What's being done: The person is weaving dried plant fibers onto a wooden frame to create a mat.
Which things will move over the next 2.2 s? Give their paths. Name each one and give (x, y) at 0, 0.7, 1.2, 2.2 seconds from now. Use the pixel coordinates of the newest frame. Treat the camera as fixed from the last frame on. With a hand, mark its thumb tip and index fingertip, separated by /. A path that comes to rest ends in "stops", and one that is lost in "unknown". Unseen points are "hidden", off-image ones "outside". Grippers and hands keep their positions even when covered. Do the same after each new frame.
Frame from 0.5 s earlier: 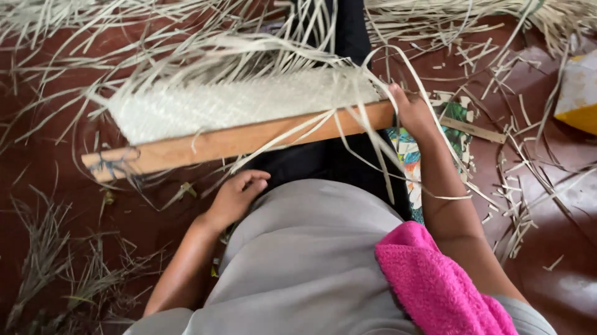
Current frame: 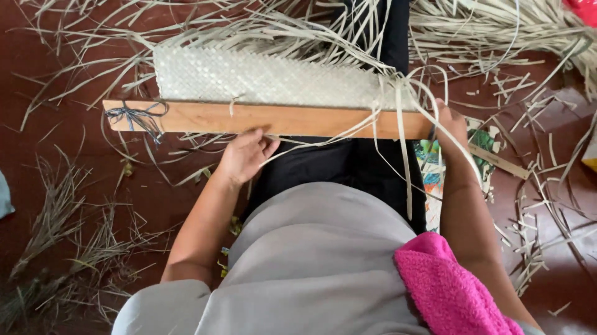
wooden frame with woven fiber mat: (275, 100) (289, 96) (276, 108) (303, 96)
left hand: (263, 129)/(261, 126) (277, 126)/(279, 108) (258, 135)/(258, 116) (284, 119)/(285, 119)
right hand: (437, 96)/(435, 109) (459, 155)/(467, 145) (371, 139)/(383, 121) (330, 145)/(328, 131)

